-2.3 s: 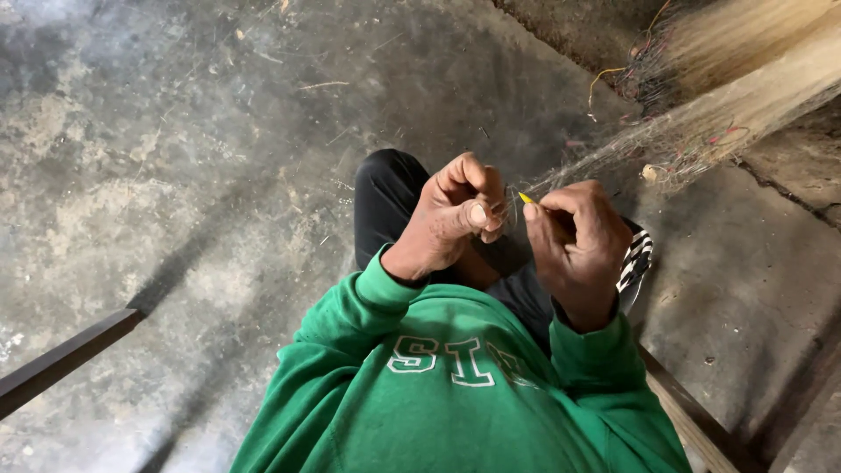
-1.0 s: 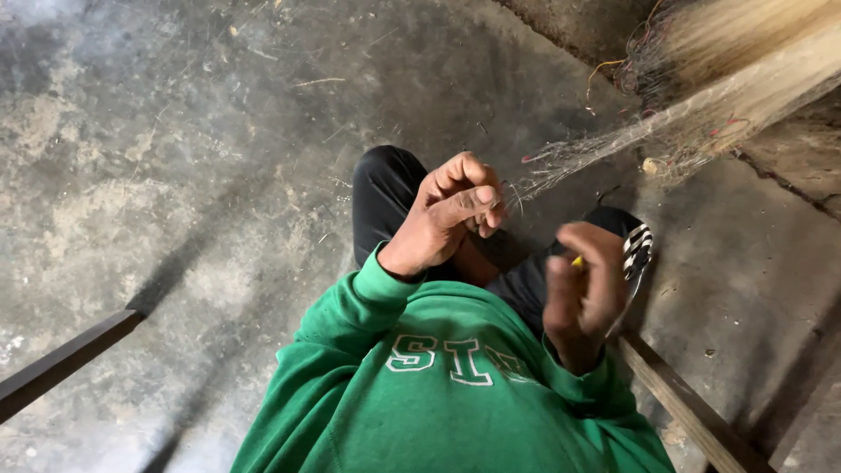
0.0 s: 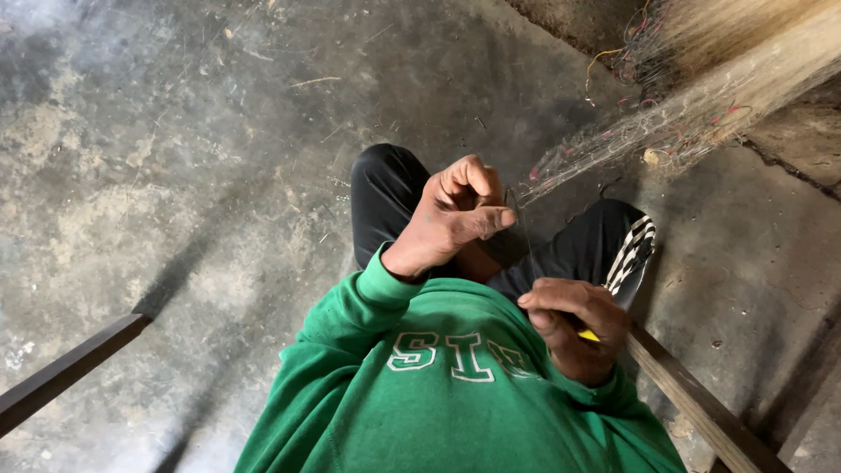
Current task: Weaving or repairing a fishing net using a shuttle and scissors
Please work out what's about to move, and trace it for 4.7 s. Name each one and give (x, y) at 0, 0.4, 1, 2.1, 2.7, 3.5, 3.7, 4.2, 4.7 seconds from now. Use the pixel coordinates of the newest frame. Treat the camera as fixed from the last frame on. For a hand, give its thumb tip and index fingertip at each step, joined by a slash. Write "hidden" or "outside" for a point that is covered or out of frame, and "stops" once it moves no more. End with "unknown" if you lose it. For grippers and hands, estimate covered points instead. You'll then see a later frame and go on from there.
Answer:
yellow netting shuttle: (589, 335) (629, 346) (576, 359) (623, 274) (624, 269) (611, 236) (584, 236) (594, 251) (591, 245)
pale nylon fishing net: (703, 105) (711, 104) (740, 109) (741, 109) (725, 115) (701, 105) (711, 102) (722, 107) (718, 109)
left hand: (517, 219)/(491, 204) (529, 225)/(501, 208) (570, 224)/(562, 238) (574, 231)/(553, 261) (554, 221)/(556, 237) (507, 177)/(508, 207) (512, 184)/(512, 215) (514, 161)/(517, 184) (505, 154)/(507, 184)
right hand: (528, 315)/(524, 300) (546, 319)/(550, 316) (527, 342)/(510, 338) (578, 249)/(582, 235) (577, 247)/(584, 216) (557, 201)/(563, 191) (535, 196)/(539, 185) (550, 210)/(559, 219) (549, 205)/(556, 211)

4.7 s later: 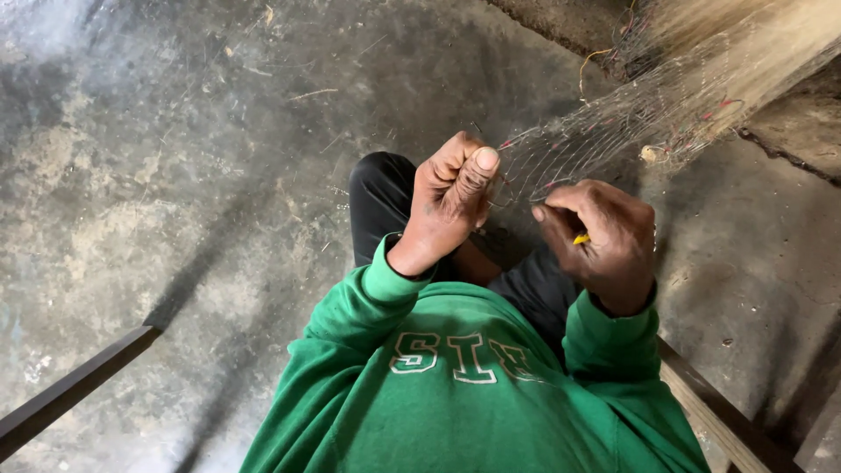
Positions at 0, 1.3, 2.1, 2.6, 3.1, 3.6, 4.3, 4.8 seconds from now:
yellow netting shuttle: (581, 239) (541, 213) (519, 205) (423, 384) (390, 457) (379, 460) (513, 201) (501, 207)
pale nylon fishing net: (696, 99) (677, 98) (688, 94) (693, 89) (689, 87) (688, 89) (681, 96) (678, 96)
left hand: (490, 152)/(495, 182) (479, 178)/(478, 199) (499, 179)/(500, 204) (483, 157)/(479, 183) (463, 175)/(469, 163) (485, 221)/(465, 195) (497, 254)/(471, 209) (467, 198)/(479, 199)
right hand: (538, 201)/(545, 206) (540, 211)/(538, 195) (513, 209)/(527, 197) (441, 421)/(436, 421) (399, 447)/(386, 444) (404, 446)/(378, 445) (516, 200)/(527, 205) (495, 210)/(513, 196)

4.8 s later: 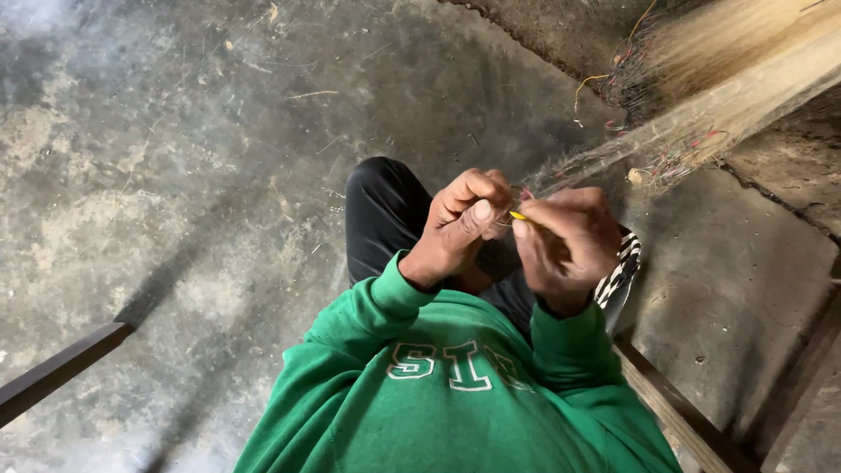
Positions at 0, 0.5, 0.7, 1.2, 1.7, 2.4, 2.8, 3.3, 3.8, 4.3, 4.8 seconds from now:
yellow netting shuttle: (519, 217) (703, 315) (597, 259) (559, 328) (548, 233) (538, 229) (534, 211) (538, 214) (572, 265) (554, 307) (541, 272)
left hand: (486, 206)/(497, 208) (490, 218)/(487, 210) (489, 218)/(488, 206) (507, 228)/(491, 226) (517, 242)/(494, 224) (530, 281)/(504, 246) (521, 193)/(503, 226) (535, 200)/(516, 221) (524, 181)/(499, 213) (484, 196)/(482, 201) (512, 243)/(494, 225)
right hand: (513, 219)/(531, 206) (698, 312)/(704, 305) (573, 264)/(569, 248) (522, 336)/(505, 301) (548, 242)/(540, 228) (533, 230)/(537, 229) (519, 221)/(547, 213) (525, 220)/(558, 201) (583, 306)/(583, 299) (521, 304)/(513, 280) (500, 315)/(472, 276)

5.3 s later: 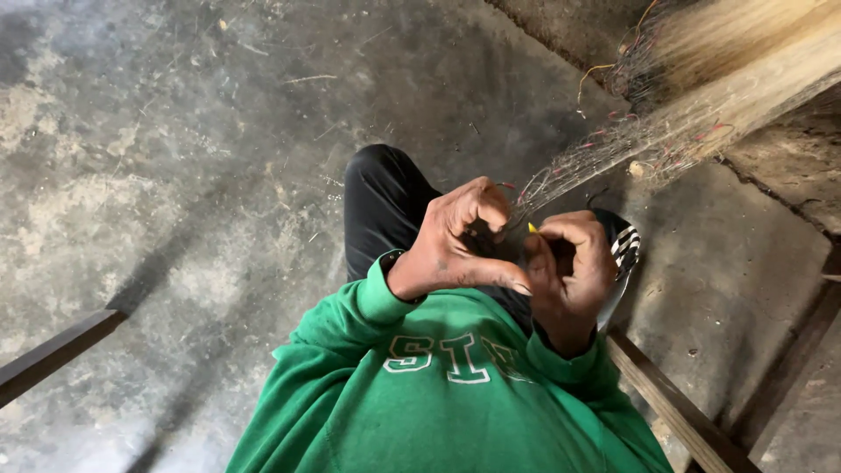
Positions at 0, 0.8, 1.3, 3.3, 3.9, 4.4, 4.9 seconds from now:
yellow netting shuttle: (534, 230) (533, 221) (530, 211) (840, 351) (451, 210) (416, 201) (409, 201)
pale nylon fishing net: (700, 114) (701, 115) (702, 116) (705, 119) (721, 114) (720, 109) (716, 108)
left hand: (527, 286)/(501, 237) (528, 266)/(502, 242) (523, 182)/(500, 221) (523, 211)/(505, 214) (419, 227)/(495, 207) (434, 175)/(472, 181) (422, 174)/(466, 180)
right hand: (529, 235)/(544, 232) (527, 224)/(545, 226) (527, 214)/(542, 217) (822, 367)/(793, 360) (471, 249)/(482, 244) (461, 230)/(454, 211) (466, 198)/(464, 174)

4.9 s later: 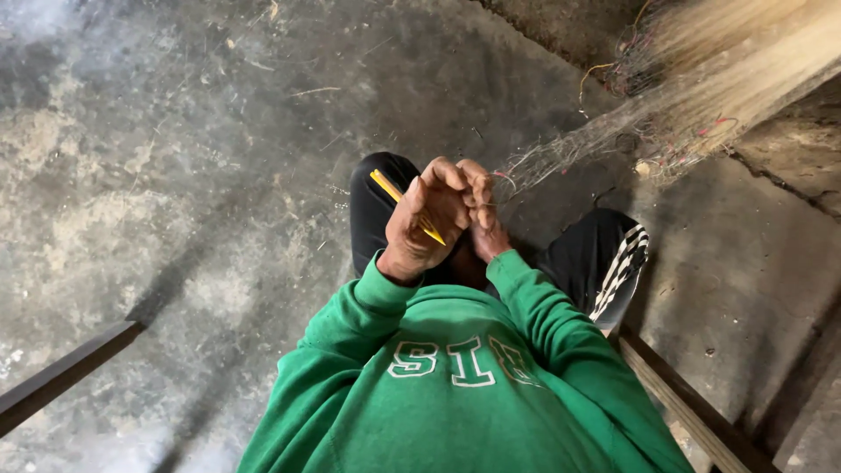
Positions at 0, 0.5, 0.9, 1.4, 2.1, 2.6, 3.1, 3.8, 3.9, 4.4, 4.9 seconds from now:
yellow netting shuttle: (406, 206) (398, 209) (400, 199) (398, 197) (389, 202) (390, 203) (391, 216) (393, 221) (392, 221) (392, 209) (397, 212)
blue-handled scissors: hidden hidden hidden hidden (490, 269) (504, 294) (535, 270) (532, 257) (532, 256) (538, 265) (520, 269)
pale nylon fishing net: (700, 102) (698, 102) (697, 103) (695, 104) (684, 94) (689, 97) (693, 100) (694, 100) (694, 100) (688, 100) (680, 102)
left hand: (418, 180)/(461, 184) (407, 184)/(454, 186) (400, 166)/(447, 183) (400, 159)/(447, 180) (397, 173)/(445, 185) (396, 177)/(446, 192) (400, 194)/(452, 205) (405, 206)/(458, 212) (406, 206)/(458, 212) (396, 183)/(451, 198) (399, 185)/(458, 204)
right hand: (468, 202)/(466, 178) (476, 242)/(478, 238) (486, 268)/(489, 260) (493, 269)/(485, 259) (502, 282)/(486, 259) (517, 336)/(498, 315) (554, 317)/(514, 291) (556, 303)/(518, 279) (557, 304)/(519, 279) (556, 310)/(521, 285) (534, 311)/(502, 285)

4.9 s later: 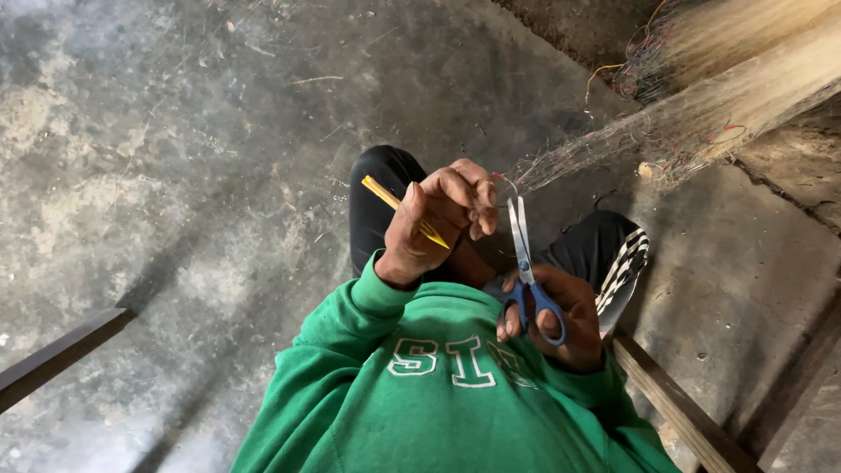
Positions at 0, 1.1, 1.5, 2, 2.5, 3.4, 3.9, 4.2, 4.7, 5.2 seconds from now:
yellow netting shuttle: (403, 210) (406, 230) (405, 198) (415, 183) (408, 147) (383, 163) (399, 167) (396, 118) hidden hidden
blue-handled scissors: (526, 272) (531, 266) (548, 301) (493, 243) (474, 236) (475, 236) (549, 247) (549, 247) hidden hidden
pale nylon fishing net: (703, 110) (704, 111) (699, 108) (745, 112) (748, 100) (777, 60) (769, 69) (726, 64) (686, 123) (736, 95)
left hand: (407, 182)/(466, 204) (420, 218)/(475, 221) (408, 169)/(462, 194) (410, 142)/(459, 168) (387, 85)/(439, 101) (360, 94)/(422, 119) (381, 99)/(442, 130) (391, 69)/(439, 105) (472, 175)/(471, 185) (499, 178)/(512, 170)
right hand: (540, 316)/(506, 288) (555, 314)/(517, 288) (551, 345)/(522, 311) (492, 251)/(497, 230) (465, 253)/(468, 254) (467, 248)/(470, 246) (634, 148)/(581, 133) (698, 183)/(681, 175) (603, 228)/(581, 205) (572, 201)/(561, 171)

